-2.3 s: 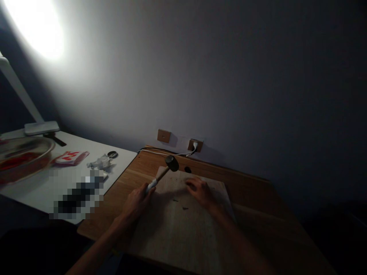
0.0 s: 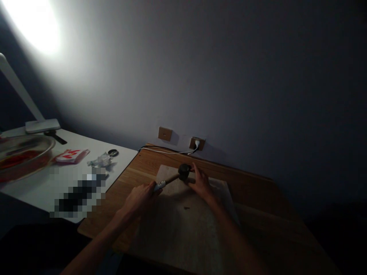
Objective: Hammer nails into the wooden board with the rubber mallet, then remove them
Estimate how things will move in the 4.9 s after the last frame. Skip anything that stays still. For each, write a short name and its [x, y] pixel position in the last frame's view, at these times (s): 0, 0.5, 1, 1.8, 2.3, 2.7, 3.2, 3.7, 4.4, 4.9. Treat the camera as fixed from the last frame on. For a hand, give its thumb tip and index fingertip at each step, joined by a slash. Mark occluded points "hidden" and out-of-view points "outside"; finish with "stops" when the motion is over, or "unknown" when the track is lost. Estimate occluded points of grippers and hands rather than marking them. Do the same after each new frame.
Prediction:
rubber mallet with black head: [171, 180] [163, 174] [159, 176] [163, 177] [163, 173] [155, 173] [154, 173] [153, 173] [180, 192] [198, 214]
small metal nail: [187, 208] [181, 203] [180, 175] [179, 177] hidden hidden hidden hidden hidden hidden
left hand: [160, 190]/[155, 192] [152, 186]/[148, 189] [149, 190]/[146, 194] [151, 190]/[148, 192] [151, 186]/[148, 189] [146, 187]/[144, 191] [145, 187]/[143, 192] [144, 188]/[143, 192] [161, 208]/[163, 204] [175, 225]/[182, 214]
right hand: [188, 181]/[190, 163] [189, 212]/[181, 212] [182, 177]/[178, 175] [180, 180]/[178, 173] [184, 187]/[180, 182] [176, 189]/[170, 188] [175, 178]/[170, 178] [174, 178]/[169, 169] [211, 191]/[214, 181] [234, 222]/[233, 212]

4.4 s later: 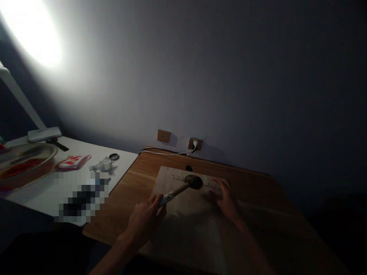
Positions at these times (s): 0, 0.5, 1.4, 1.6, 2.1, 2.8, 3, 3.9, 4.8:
rubber mallet with black head: [179, 191] [195, 210] [201, 203] stops
light wooden board: [186, 214] [191, 210] [247, 216] [263, 220] [256, 221] [197, 211] [198, 210] [198, 200] [196, 202]
left hand: [161, 207]/[164, 204] [176, 223]/[183, 213] [220, 235]/[217, 215] [234, 243]/[236, 221] [221, 237]/[227, 221] [156, 214]/[160, 209] [161, 210]/[165, 202] [169, 193]/[172, 187] [172, 170]/[170, 174]
right hand: [210, 189]/[212, 179] [234, 218]/[232, 208] [287, 228]/[280, 219] [309, 234]/[310, 227] [309, 239]/[313, 237] [248, 229]/[247, 224] [244, 231]/[243, 223] [239, 217]/[245, 213] [235, 216]/[239, 207]

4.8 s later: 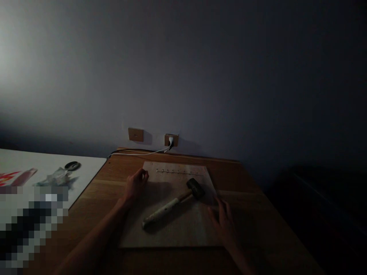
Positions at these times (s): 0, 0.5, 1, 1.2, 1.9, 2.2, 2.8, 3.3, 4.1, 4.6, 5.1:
left hand: [146, 172]/[145, 176] [141, 171]/[140, 176] [146, 172]/[145, 176] [156, 169]/[157, 168] [155, 169]/[161, 168] [154, 169]/[162, 168] [156, 169]/[157, 171] [155, 169]/[156, 172] [162, 169]/[162, 168] [163, 168]/[163, 169] [163, 160]/[163, 164]
right hand: [210, 207]/[213, 197] [212, 208]/[213, 200] [214, 192]/[214, 187] [204, 171]/[205, 170] [195, 169]/[197, 169] [199, 166]/[198, 169] [190, 171]/[191, 170] [199, 163]/[198, 170] [182, 164]/[185, 166] [181, 164]/[183, 167] [177, 161]/[180, 164]

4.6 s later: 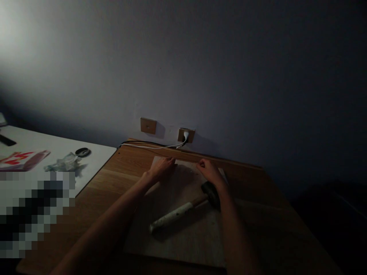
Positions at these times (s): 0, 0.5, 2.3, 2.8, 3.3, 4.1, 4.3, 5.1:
bunch of small metal nails: hidden hidden [179, 162] [182, 168] [185, 172] [184, 170] [189, 172] hidden
left hand: [175, 165]/[174, 167] [176, 157]/[175, 161] [176, 156]/[178, 160] [184, 165]/[186, 168] [186, 164]/[188, 166] [186, 159]/[184, 165] [186, 158]/[185, 162] [200, 181]/[195, 182]
right hand: [196, 164]/[198, 168] [192, 160]/[195, 164] [187, 163]/[186, 163] [181, 156]/[177, 160] [185, 153]/[182, 157] [198, 146]/[193, 153] [213, 141]/[206, 145] [208, 146]/[205, 148]

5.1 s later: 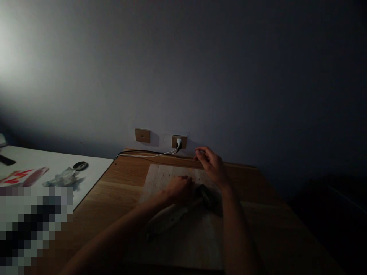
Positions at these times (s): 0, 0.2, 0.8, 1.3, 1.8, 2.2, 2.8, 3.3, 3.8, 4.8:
rubber mallet with black head: [186, 209] [186, 209] [186, 209] [186, 209] [186, 209] [186, 209] [186, 209] [175, 218] [138, 182] [152, 186]
light wooden board: [179, 210] [179, 210] [184, 209] [188, 209] [151, 202] [139, 200] [172, 217] stops
small metal nail: hidden hidden hidden hidden hidden hidden [173, 181] [173, 181] [186, 187] [203, 180]
left hand: [194, 185]/[189, 187] [195, 192]/[193, 193] [142, 236]/[150, 206] [138, 250]/[144, 223] [94, 233]/[103, 216] [85, 232]/[88, 210] [122, 256]/[128, 228] [157, 233]/[161, 224] [131, 206]/[138, 207] [142, 207]/[144, 210]
right hand: [196, 151]/[194, 153] [195, 152]/[193, 152] [207, 179]/[206, 173] [229, 218]/[232, 210] [193, 221]/[193, 208] [174, 226]/[173, 211] [218, 232]/[216, 223] [220, 219]/[217, 212] [194, 193]/[183, 188] [204, 178]/[202, 177]

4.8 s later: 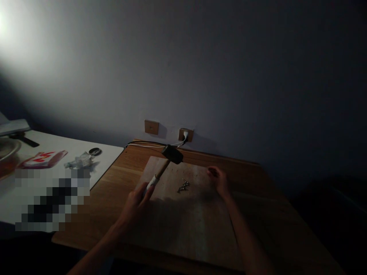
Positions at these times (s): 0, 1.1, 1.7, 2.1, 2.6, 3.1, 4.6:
rubber mallet with black head: [161, 171] [158, 170] [137, 170] [139, 171] [140, 171] [145, 171] [142, 167]
small metal nail: [208, 170] [206, 173] [160, 164] [161, 166] stops
left hand: [153, 187]/[154, 192] [152, 186]/[152, 193] [130, 187]/[129, 194] [130, 187]/[130, 194] [132, 187]/[132, 195] [134, 185]/[133, 188] [134, 183]/[134, 186]
right hand: [208, 169]/[206, 169] [206, 176]/[205, 173] [163, 166]/[159, 166] [163, 167]/[158, 165] [164, 168]/[160, 166] [164, 170]/[163, 157] [169, 169]/[163, 166]

